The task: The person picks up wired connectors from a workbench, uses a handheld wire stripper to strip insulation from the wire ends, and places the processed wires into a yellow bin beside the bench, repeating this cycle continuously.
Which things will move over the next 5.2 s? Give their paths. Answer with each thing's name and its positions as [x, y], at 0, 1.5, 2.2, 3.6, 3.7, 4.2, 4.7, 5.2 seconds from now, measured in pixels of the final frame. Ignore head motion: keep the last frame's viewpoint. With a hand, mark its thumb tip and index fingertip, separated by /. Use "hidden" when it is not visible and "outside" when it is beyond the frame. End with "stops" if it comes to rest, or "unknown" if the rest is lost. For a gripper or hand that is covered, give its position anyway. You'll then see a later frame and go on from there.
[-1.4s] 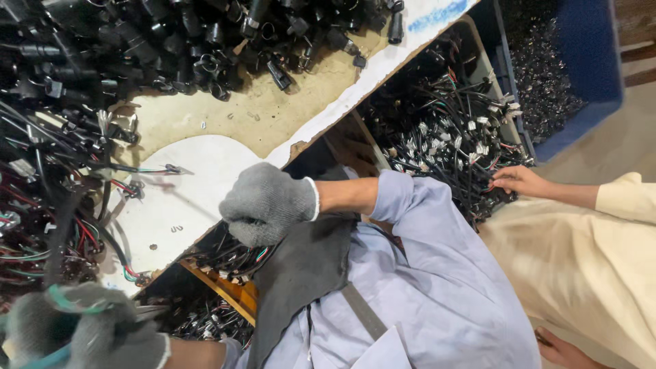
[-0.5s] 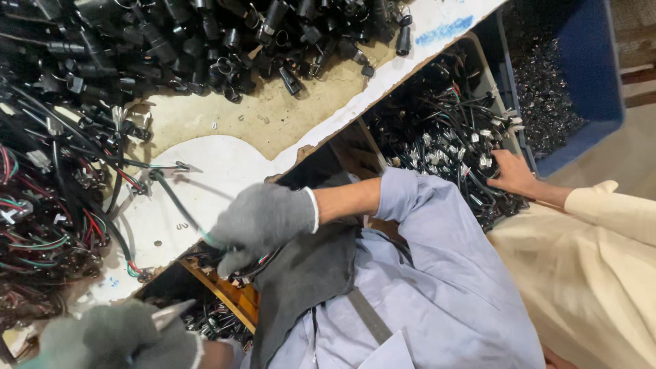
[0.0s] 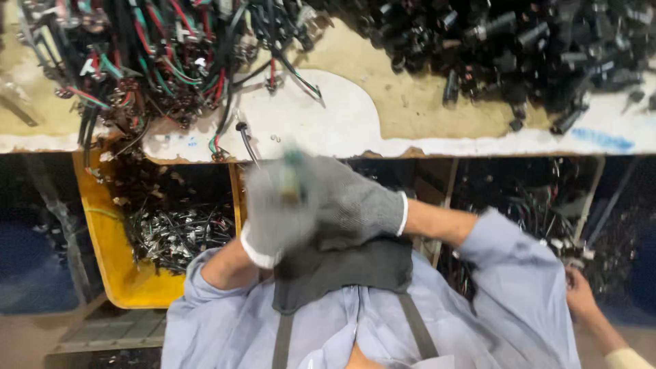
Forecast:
teal-handled pliers: [291, 179] [269, 108] [185, 202] [264, 123] [273, 120] [277, 113] [299, 163] [341, 280]
black cable with connector: hidden [284, 87] [332, 126] hidden hidden hidden hidden hidden
black cable with connector: hidden hidden hidden [259, 58] [248, 59] [256, 65] [278, 112] [278, 159]
black ignition switch barrel: hidden hidden hidden hidden outside [366, 121] [341, 170] hidden
left hand: [338, 198]/[330, 195] [289, 116]/[282, 102] [300, 208]/[302, 193] [278, 126]/[268, 115] [283, 126]/[271, 113] [291, 125]/[280, 110] [322, 165]/[321, 144] [348, 244]/[351, 222]
right hand: [449, 243]/[451, 215] [382, 121]/[368, 114] [321, 204]/[325, 177] outside [312, 3]/outside [368, 108]/[353, 114] [327, 205]/[321, 152] [329, 215]/[317, 196]

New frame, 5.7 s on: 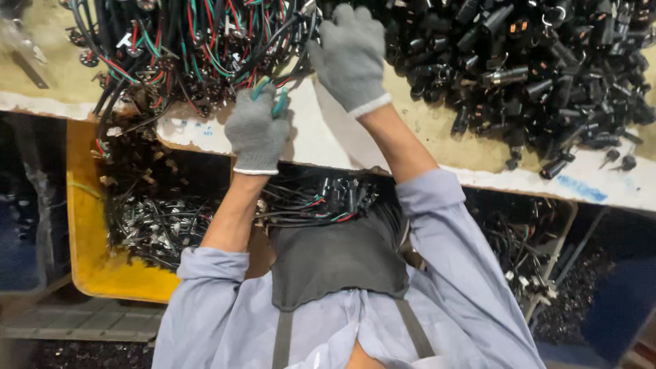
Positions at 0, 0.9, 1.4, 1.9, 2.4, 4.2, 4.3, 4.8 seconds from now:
teal-handled pliers: [271, 95] [320, 102] [318, 98] [328, 148] [256, 142] hidden [235, 37] [300, 142]
black cable with connector: hidden [332, 44] [332, 49] [367, 115] [367, 129] hidden hidden hidden
black cable with connector: hidden hidden hidden hidden hidden hidden [289, 98] [299, 88]
black ignition switch barrel: hidden [419, 92] [387, 139] [361, 176] hidden hidden hidden hidden
black ignition switch barrel: hidden hidden hidden hidden hidden [400, 146] [394, 138] [372, 129]
left hand: [288, 106]/[276, 93] [327, 123]/[322, 99] [313, 112]/[320, 99] [353, 163]/[358, 140] [313, 161]/[319, 153] unknown
right hand: [312, 47]/[324, 38] [413, 94]/[402, 80] [358, 166]/[361, 160] [340, 200]/[339, 151] [335, 198]/[348, 181] [409, 121]/[400, 125] [399, 111]/[397, 117] [352, 130]/[358, 116]

